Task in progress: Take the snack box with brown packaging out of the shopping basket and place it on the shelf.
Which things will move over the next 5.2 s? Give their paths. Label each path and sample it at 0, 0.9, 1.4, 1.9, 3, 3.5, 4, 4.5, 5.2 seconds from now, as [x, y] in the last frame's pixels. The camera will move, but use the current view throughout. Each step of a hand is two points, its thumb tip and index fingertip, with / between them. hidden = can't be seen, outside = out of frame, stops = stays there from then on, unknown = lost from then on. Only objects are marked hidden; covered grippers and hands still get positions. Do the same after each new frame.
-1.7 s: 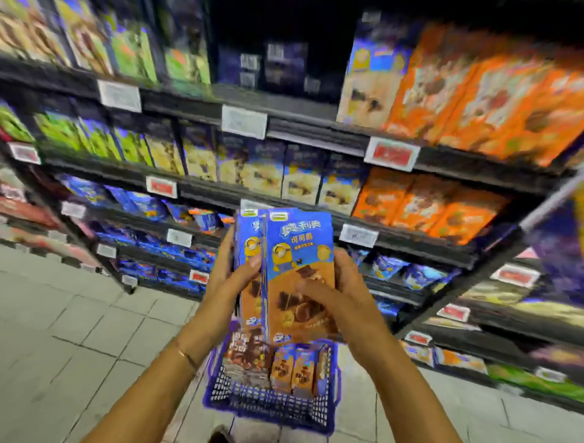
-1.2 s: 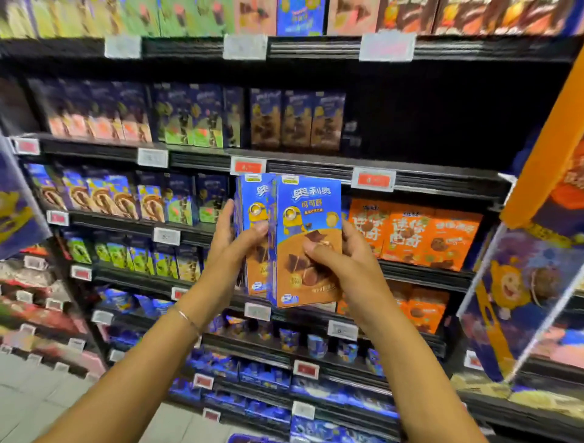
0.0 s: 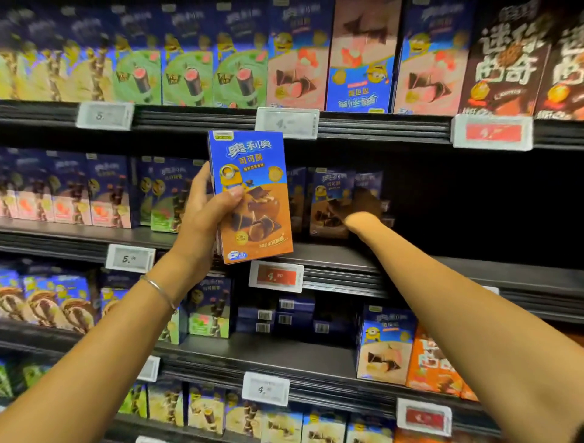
blue and brown Oreo snack box: [331, 203] [338, 184] hidden hidden hidden hidden hidden hidden hidden
blue and brown Oreo snack box: [252, 196] [284, 207] [336, 202] [376, 205] [366, 198] stops
blue and brown Oreo snack box: hidden [244, 202] [284, 201] [284, 212] [279, 206] [297, 199] [293, 204] [280, 201] [280, 206]
blue and brown Oreo snack box: hidden [235, 202] [258, 191] [241, 192] [237, 186] [234, 200] [223, 201] [227, 203] [232, 201]
left hand: [244, 193]/[236, 174] [276, 205]/[246, 170] [294, 184]/[258, 169] [274, 183]/[243, 170] [268, 175]/[240, 170] [229, 175]/[215, 168] [213, 191]/[193, 176] [213, 192]/[198, 178] [220, 188]/[206, 176]
right hand: [333, 198]/[347, 195] [313, 186]/[309, 190] [340, 208]/[343, 204] [373, 204]/[389, 204] [337, 186]/[343, 198] [301, 203]/[311, 195] [307, 211]/[309, 219] [292, 206]/[298, 217] [290, 193]/[304, 207]

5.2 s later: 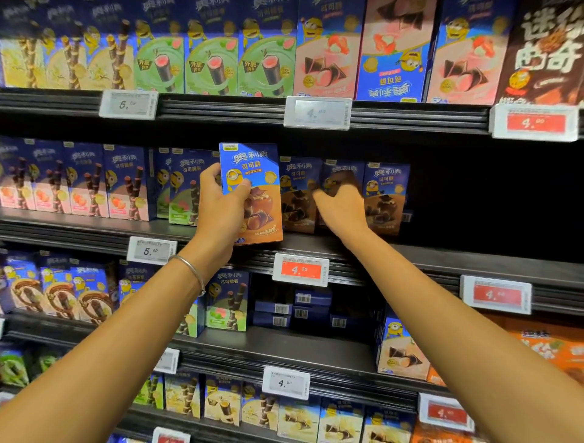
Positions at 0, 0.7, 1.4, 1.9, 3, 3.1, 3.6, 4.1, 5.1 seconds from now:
blue and brown Oreo snack box: [252, 194] [354, 201] [344, 199] [343, 199] [348, 204] [348, 204] hidden hidden hidden
left hand: [243, 180]/[228, 168] [334, 194]/[314, 168] [317, 192]/[326, 152] [318, 198]/[328, 151] [322, 206]/[294, 168] [316, 261]/[293, 226] outside outside outside
right hand: [312, 187]/[325, 200] [369, 212]/[371, 211] [363, 212]/[368, 214] [370, 211]/[376, 215] [427, 216]/[430, 204] [431, 261]/[425, 247] outside outside outside

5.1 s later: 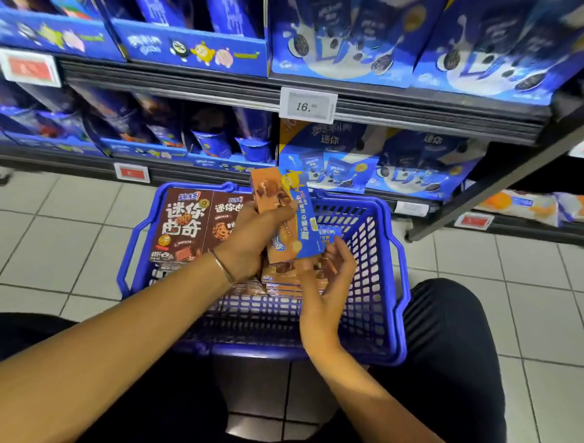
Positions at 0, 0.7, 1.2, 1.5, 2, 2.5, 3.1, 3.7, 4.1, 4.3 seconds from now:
blue and brown Oreo snack box: [287, 215] [289, 204] [292, 208] [281, 196] [245, 168] [243, 153] [261, 180] hidden hidden hidden
blue and brown Oreo snack box: [326, 258] [328, 252] [341, 205] [316, 208] [285, 176] [280, 167] [280, 186] hidden hidden hidden
blue and brown Oreo snack box: hidden hidden [331, 270] [331, 270] [331, 270] [321, 237] [331, 178] [311, 181] [299, 182] [269, 163]
blue and brown Oreo snack box: hidden hidden hidden hidden hidden hidden [323, 267] [323, 267] [318, 260] [329, 239]
left hand: [298, 211]/[299, 208] [271, 174]/[294, 192] [295, 186]/[294, 199] [309, 177]/[310, 194] [286, 168]/[273, 170] [281, 159]/[270, 163] [296, 160]/[276, 172] [308, 187]/[274, 167] [306, 193]/[272, 173] [294, 192]/[275, 172]
right hand: [299, 257]/[333, 238] [334, 266]/[347, 261] [343, 227]/[339, 220] [316, 227]/[316, 227] [280, 263]/[296, 267] [333, 251]/[337, 242] [319, 197]/[323, 191] [315, 255]/[336, 257] [316, 266]/[338, 263] [324, 263]/[337, 258]

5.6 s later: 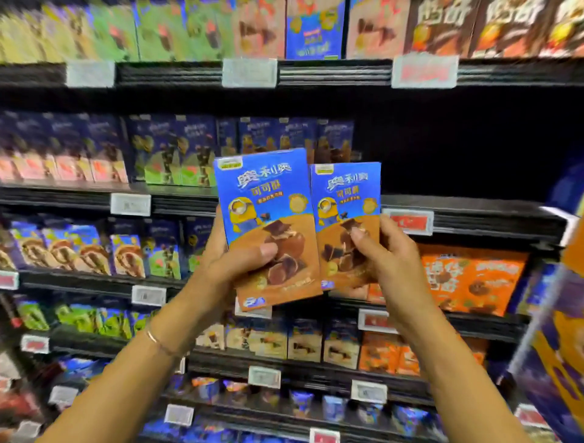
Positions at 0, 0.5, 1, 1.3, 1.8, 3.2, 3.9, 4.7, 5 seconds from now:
blue and brown Oreo snack box: hidden hidden hidden hidden [191, 134] [189, 132] [224, 143] [237, 148] [287, 145]
blue and brown Oreo snack box: hidden hidden hidden hidden [202, 144] [219, 149] [314, 154] [294, 154] [294, 154]
blue and brown Oreo snack box: [347, 225] [339, 155] [334, 154] [324, 140] stops
right hand: [351, 229]/[347, 221] [348, 163]/[355, 163] [349, 169]/[352, 176] [329, 137]/[340, 146] [241, 147]/[251, 134] [223, 138]/[237, 137] [315, 153]/[334, 149] [294, 145]/[315, 146] [288, 155]/[307, 139]

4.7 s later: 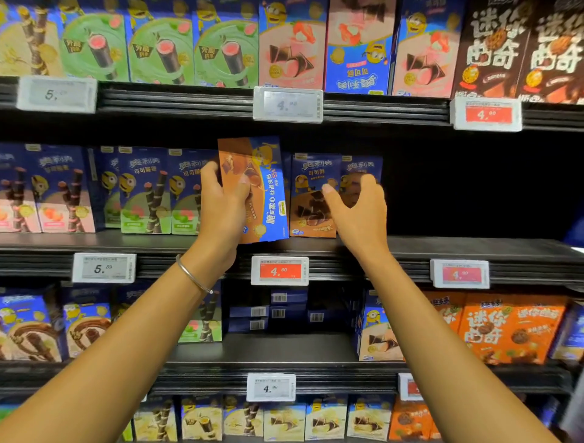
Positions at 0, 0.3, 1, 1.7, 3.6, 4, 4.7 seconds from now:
blue and brown Oreo snack box: [255, 190] [319, 188] [365, 197] [363, 196] hidden hidden hidden
left hand: [243, 177]/[236, 170] [301, 170]/[294, 172] [294, 205]/[237, 183] [287, 202]/[232, 181] outside outside outside
right hand: [324, 187]/[343, 186] [323, 200]/[340, 180] [367, 207]/[381, 202] [363, 204]/[372, 206] outside outside outside

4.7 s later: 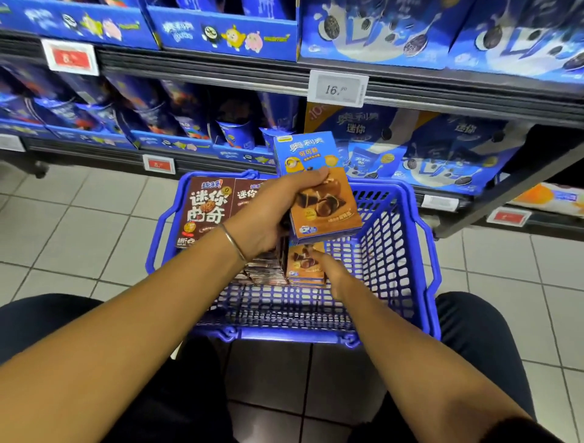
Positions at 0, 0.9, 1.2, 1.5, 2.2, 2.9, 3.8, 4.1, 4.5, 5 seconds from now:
blue and brown Oreo snack box: [317, 185] [325, 189] [320, 185] [313, 169] [194, 60] hidden hidden hidden hidden hidden
blue and brown Oreo snack box: [306, 258] [301, 260] [303, 254] [321, 241] hidden hidden hidden hidden hidden hidden
stack of blue and brown Oreo boxes: [306, 280] [303, 282] [304, 278] [315, 265] outside hidden hidden hidden hidden hidden
left hand: [327, 177]/[327, 183] [336, 180]/[320, 186] [329, 176]/[326, 181] [320, 164]/[311, 160] [208, 24]/[206, 67] unknown
right hand: [305, 247]/[316, 261] [298, 257]/[305, 268] [299, 251]/[299, 260] [320, 240]/[320, 247] unknown

